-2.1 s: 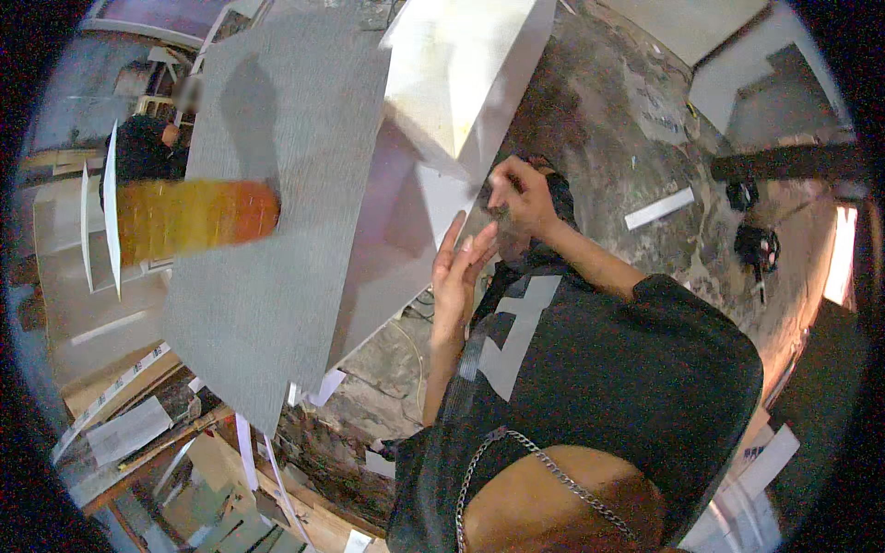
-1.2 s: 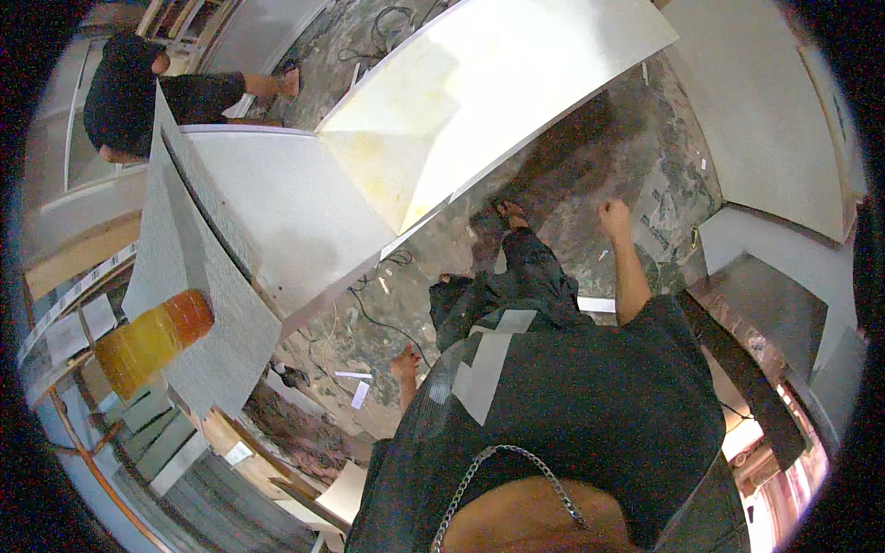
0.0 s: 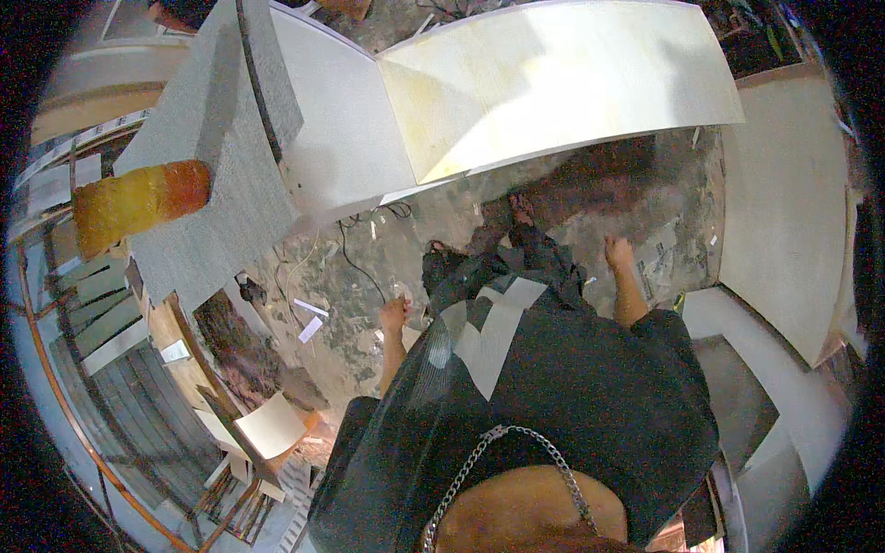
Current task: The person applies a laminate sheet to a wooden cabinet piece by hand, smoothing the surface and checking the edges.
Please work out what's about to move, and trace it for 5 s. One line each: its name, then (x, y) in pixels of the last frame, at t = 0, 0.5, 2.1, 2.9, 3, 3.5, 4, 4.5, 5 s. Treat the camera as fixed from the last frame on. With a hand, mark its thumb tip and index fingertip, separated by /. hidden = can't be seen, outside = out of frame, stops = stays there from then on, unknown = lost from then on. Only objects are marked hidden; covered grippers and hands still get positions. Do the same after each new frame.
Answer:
left hand: (399, 295)/(406, 304) (398, 289)/(402, 297) (407, 306)/(412, 309) (400, 308)/(404, 302) (399, 308)/(404, 304) (407, 310)/(412, 315) (409, 307)/(410, 309) (418, 323)/(422, 327) (407, 286)/(407, 295)
right hand: (606, 245)/(613, 232) (583, 224)/(589, 207) (510, 169)/(509, 138) (569, 198)/(568, 198) (566, 197)/(564, 197) (586, 222)/(587, 224) (570, 195)/(582, 200) (562, 189)/(579, 193) (558, 191)/(565, 194)

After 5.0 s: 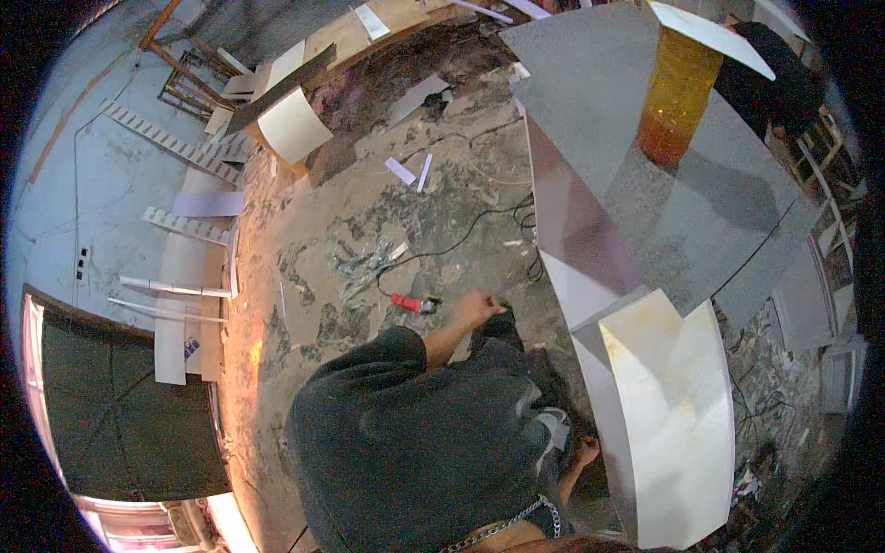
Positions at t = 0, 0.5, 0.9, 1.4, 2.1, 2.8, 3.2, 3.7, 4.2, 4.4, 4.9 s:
left hand: (500, 311)/(489, 310) (567, 271)/(572, 294) (559, 240)/(577, 255) (594, 280)/(639, 301) (601, 399)/(643, 326) (590, 381)/(646, 299) (587, 384)/(644, 303) (594, 392)/(645, 317) (603, 395)/(652, 321) (606, 403)/(649, 320) (600, 423)/(637, 314)
right hand: (587, 434)/(581, 437) (587, 392)/(588, 394) (590, 370)/(590, 377) (631, 355)/(653, 350) (669, 381)/(652, 382) (668, 380)/(676, 371) (657, 379)/(668, 377) (659, 383)/(663, 384) (664, 387)/(662, 385) (665, 387)/(662, 385) (670, 393)/(665, 388)

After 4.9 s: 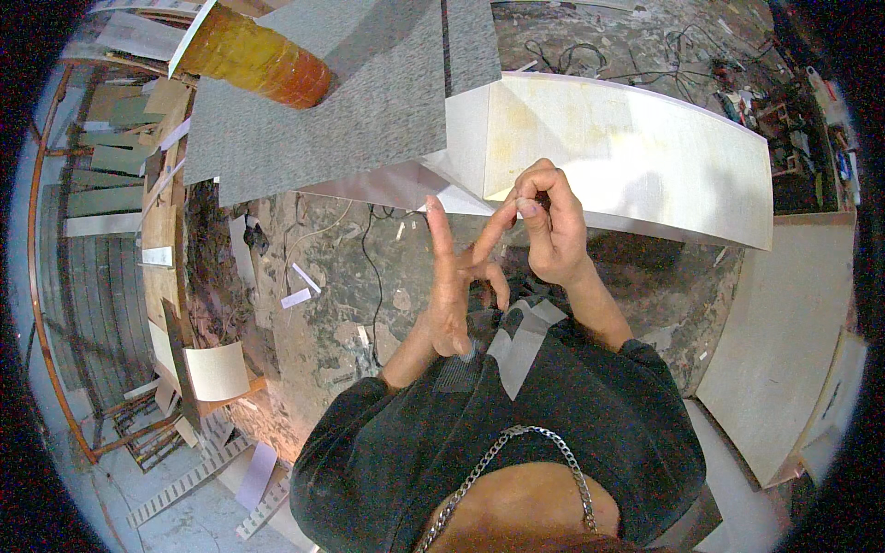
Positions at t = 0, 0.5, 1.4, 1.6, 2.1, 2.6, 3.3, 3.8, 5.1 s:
left hand: (480, 318)/(420, 201) (480, 367)/(455, 214) (493, 322)/(426, 203) (463, 286)/(407, 196) (408, 262)/(405, 264) (385, 288)/(392, 297) (466, 367)/(456, 363) (472, 346)/(461, 345) (486, 364)/(482, 362)
right hand: (526, 198)/(522, 198) (529, 201)/(528, 197) (518, 220)/(519, 214) (533, 215)/(529, 214) (594, 275)/(595, 280) (613, 303)/(618, 300) (583, 134)/(587, 103) (578, 141)/(579, 105) (531, 175)/(520, 136)

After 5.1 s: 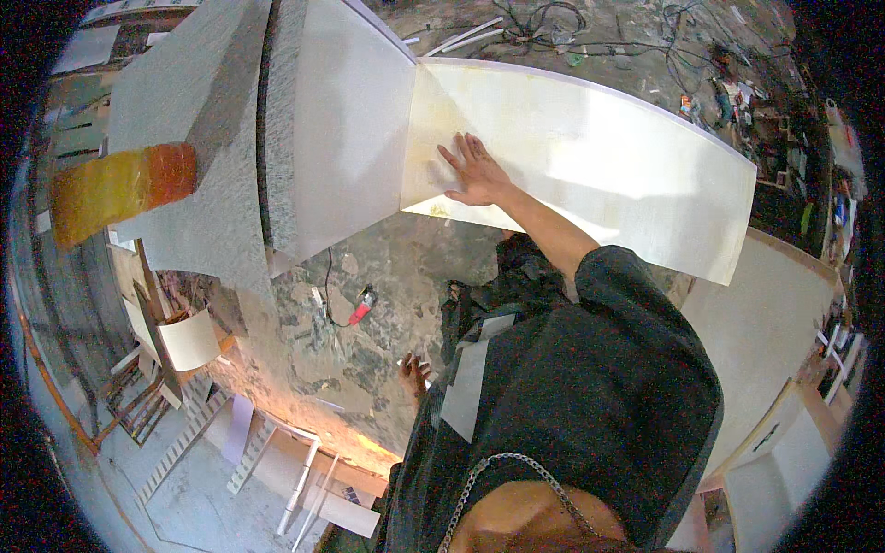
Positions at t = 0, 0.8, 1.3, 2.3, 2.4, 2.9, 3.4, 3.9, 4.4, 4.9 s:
left hand: (410, 357)/(409, 352) (419, 359)/(417, 354) (426, 359)/(423, 355) (407, 340)/(406, 335) (407, 339)/(405, 334) (408, 334)/(404, 329) (388, 323)/(387, 316) (378, 323)/(384, 317) (375, 321)/(371, 314) (380, 324)/(376, 315)
right hand: (448, 191)/(439, 147) (432, 204)/(420, 161) (438, 224)/(427, 188) (529, 186)/(537, 150) (542, 185)/(554, 150) (558, 204)/(577, 167) (588, 209)/(618, 185) (628, 210)/(657, 201) (648, 191)/(675, 189) (666, 217)/(692, 222)

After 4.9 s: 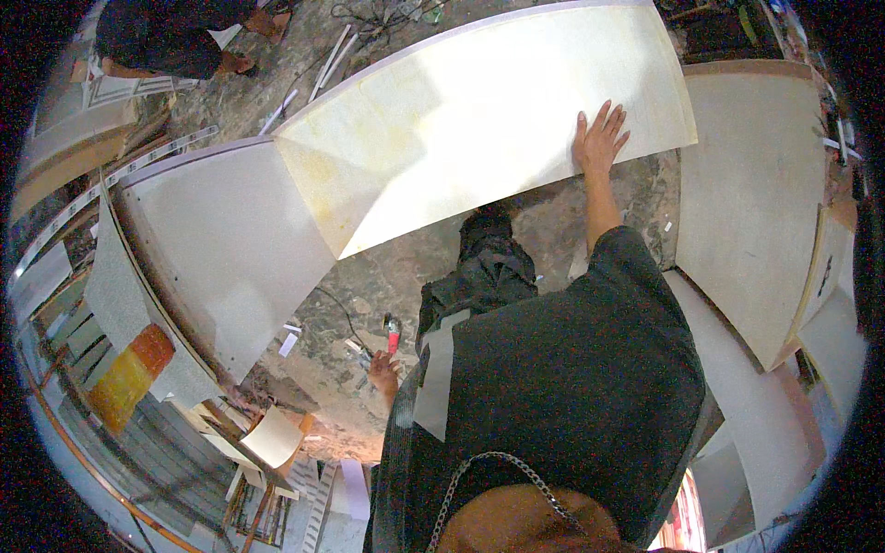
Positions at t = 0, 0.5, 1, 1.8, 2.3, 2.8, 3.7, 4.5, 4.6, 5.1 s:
left hand: (383, 356)/(378, 349) (387, 358)/(386, 350) (411, 344)/(419, 342) (423, 356)/(425, 357) (446, 378)/(450, 376) (415, 387)/(420, 385) (315, 404)/(316, 399) (301, 359)/(311, 361) (319, 349)/(329, 355) (364, 374)/(377, 389)
right hand: (582, 117)/(613, 105) (540, 116)/(565, 93) (537, 173)/(547, 156) (460, 222)/(467, 210) (417, 311)/(425, 300) (362, 324)/(371, 314) (345, 398)/(353, 390) (385, 402)/(390, 396) (391, 387)/(395, 380) (442, 401)/(445, 394)

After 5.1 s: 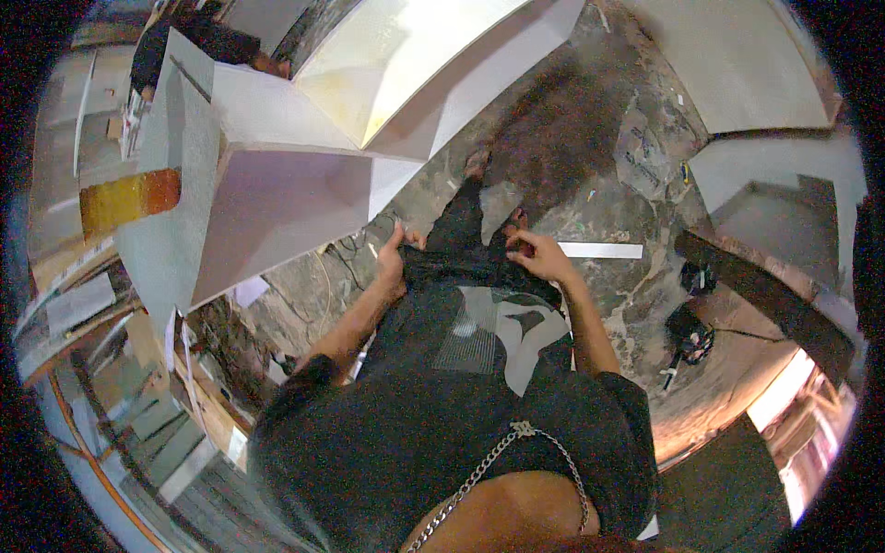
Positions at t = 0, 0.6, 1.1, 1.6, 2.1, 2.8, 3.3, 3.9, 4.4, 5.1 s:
left hand: (391, 220)/(413, 243) (410, 99)/(436, 97) (419, 89)/(432, 89) (510, 70)/(494, 70) (615, 1)/(605, 7) (622, 61)/(615, 78) (617, 63)/(610, 67) (556, 19)/(550, 31) outside/(577, 4) (563, 48)/(561, 53)
right hand: (510, 258)/(512, 250) (507, 125)/(496, 113) (528, 51)/(515, 49) outside outside (630, 37)/(622, 41) (631, 32)/(622, 33) outside outside outside

